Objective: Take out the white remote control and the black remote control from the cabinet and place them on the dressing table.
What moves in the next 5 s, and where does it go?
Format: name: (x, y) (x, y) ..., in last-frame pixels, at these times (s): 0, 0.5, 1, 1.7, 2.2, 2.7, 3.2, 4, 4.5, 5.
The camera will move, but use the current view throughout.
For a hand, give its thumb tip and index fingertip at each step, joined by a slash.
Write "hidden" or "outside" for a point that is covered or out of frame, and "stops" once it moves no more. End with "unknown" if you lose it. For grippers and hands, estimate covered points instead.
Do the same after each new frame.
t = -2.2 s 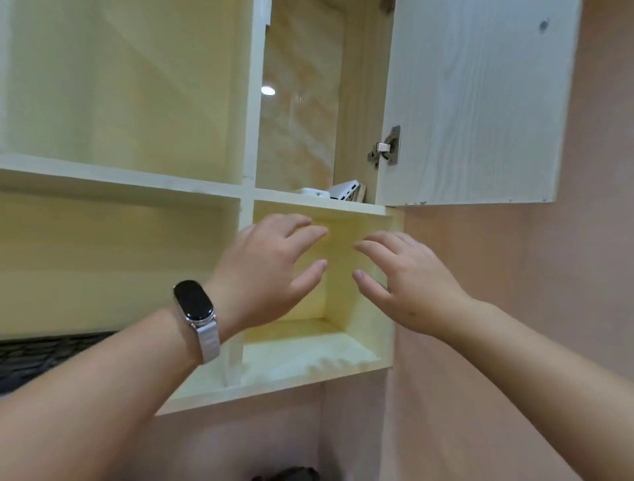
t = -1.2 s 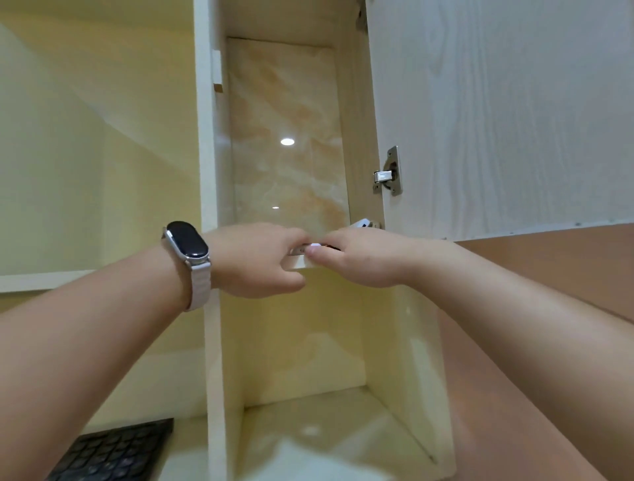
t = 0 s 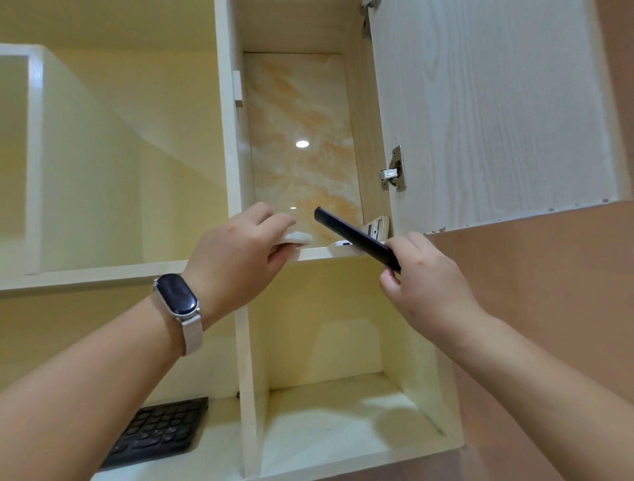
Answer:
white remote with orange keypad: (289, 239) (259, 244) (233, 288) outside hidden hidden hidden hidden hidden hidden
slim black remote: (362, 241) (373, 261) (329, 294) outside hidden hidden hidden hidden hidden hidden
left hand: (294, 242)/(290, 222) (248, 262)/(242, 247) (235, 308)/(229, 298) outside unknown
right hand: (389, 266)/(387, 253) (377, 283)/(377, 278) (332, 327)/(330, 325) outside unknown

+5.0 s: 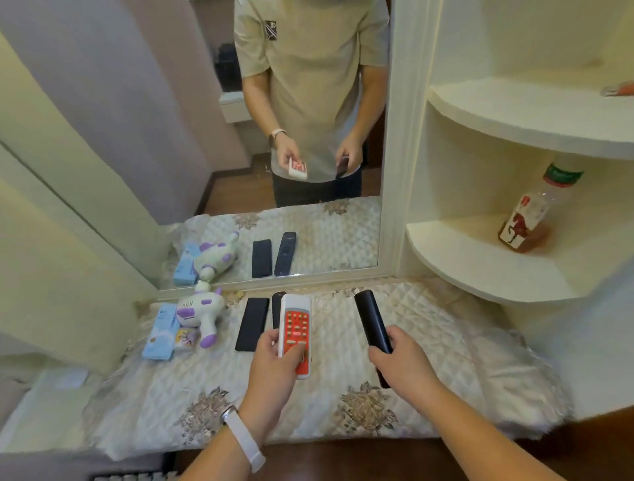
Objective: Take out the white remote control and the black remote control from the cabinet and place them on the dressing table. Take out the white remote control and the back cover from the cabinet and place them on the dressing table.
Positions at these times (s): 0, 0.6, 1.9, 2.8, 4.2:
white remote with orange keypad: (295, 335) (312, 316) (314, 314) (314, 314) hidden
slim black remote: (375, 334) (358, 325) (341, 314) (341, 314) hidden
left hand: (301, 344)/(293, 335) (314, 317)/(306, 311) (300, 319)/(289, 307) outside unknown
right hand: (370, 348)/(373, 344) (351, 329)/(355, 326) (334, 306)/(338, 301) outside unknown

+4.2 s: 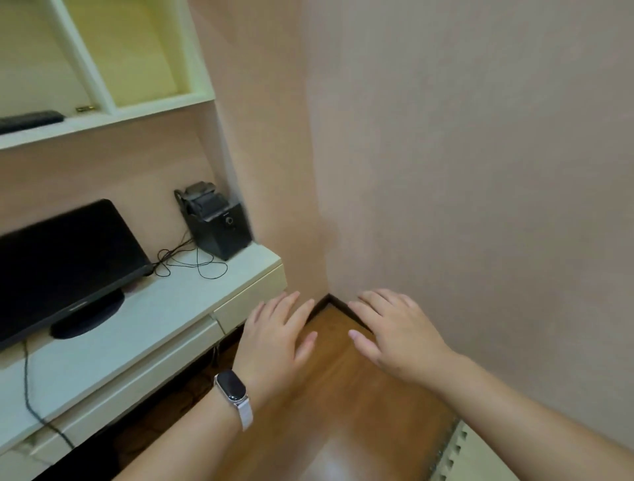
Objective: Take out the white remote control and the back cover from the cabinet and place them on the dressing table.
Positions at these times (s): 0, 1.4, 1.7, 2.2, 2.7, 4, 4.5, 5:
flat white rectangular back cover: hidden hidden hidden hidden outside outside outside (189, 22)
left hand: (310, 335)/(307, 306) (170, 189)/(167, 174) (160, 143)/(155, 127) (147, 45)/(136, 24) outside outside outside outside
right hand: (353, 334)/(356, 309) (198, 173)/(204, 164) (186, 125)/(192, 115) (175, 49)/(177, 39) outside outside outside (190, 30)/(195, 26)

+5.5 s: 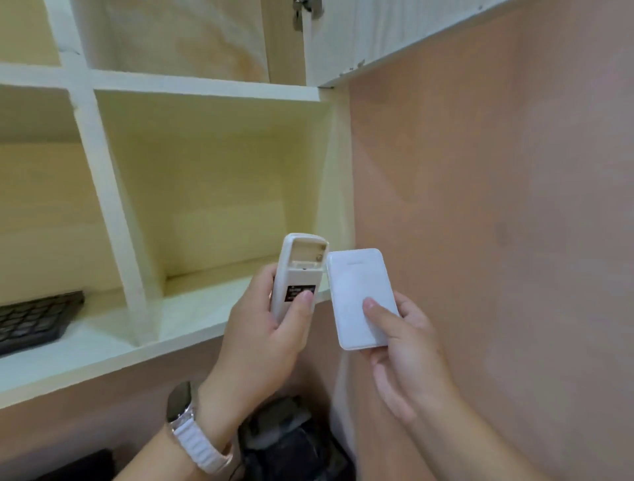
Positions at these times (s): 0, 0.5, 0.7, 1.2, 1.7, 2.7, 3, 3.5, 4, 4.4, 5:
white remote with open battery compartment: (297, 285) (304, 391) (337, 458) outside hidden hidden hidden hidden hidden hidden hidden
flat white rectangular back cover: (362, 299) (387, 418) outside hidden hidden hidden hidden hidden hidden hidden hidden
left hand: (309, 293)/(310, 274) (306, 383)/(311, 371) (338, 449)/(345, 437) outside unknown
right hand: (362, 302)/(364, 286) (359, 419)/(363, 397) outside/(403, 478) unknown

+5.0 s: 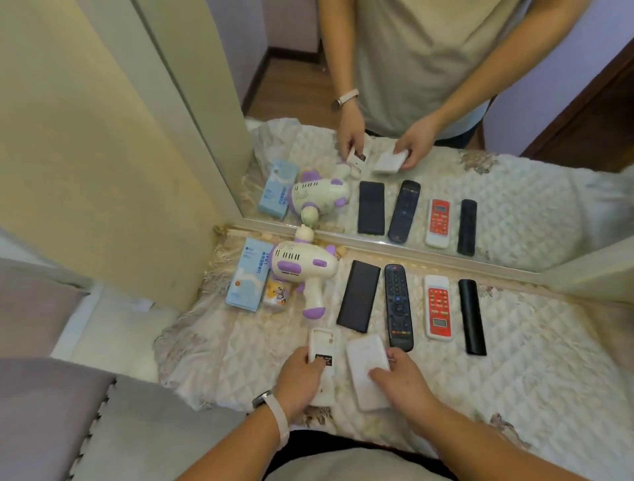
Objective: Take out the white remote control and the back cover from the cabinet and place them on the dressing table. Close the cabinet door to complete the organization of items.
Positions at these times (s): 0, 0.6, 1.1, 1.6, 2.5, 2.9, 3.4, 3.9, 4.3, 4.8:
white remote with open battery compartment: (322, 365) (318, 364) (329, 381) hidden hidden hidden hidden hidden hidden hidden
flat white rectangular back cover: (369, 372) (365, 374) (350, 365) (350, 365) hidden hidden hidden hidden hidden hidden
left hand: (323, 358)/(325, 361) (320, 365)/(307, 355) (324, 399)/(309, 378) outside unknown
right hand: (373, 373)/(375, 361) (366, 375)/(376, 365) (372, 379)/(371, 358) outside/(288, 461) unknown

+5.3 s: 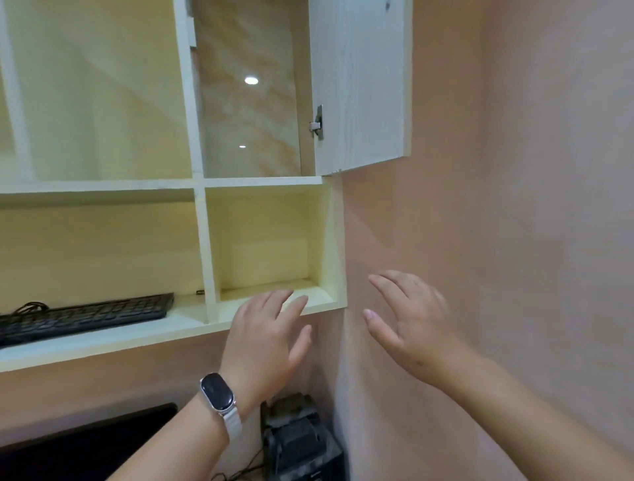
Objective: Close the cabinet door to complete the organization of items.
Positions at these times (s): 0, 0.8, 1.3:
white wooden cabinet door: (362, 81) (372, 56) (312, 73)
left hand: (303, 329)/(298, 304) (264, 219)/(266, 197) (237, 227)/(253, 206)
right hand: (368, 310)/(374, 283) (357, 186)/(366, 146) (311, 193)/(322, 142)

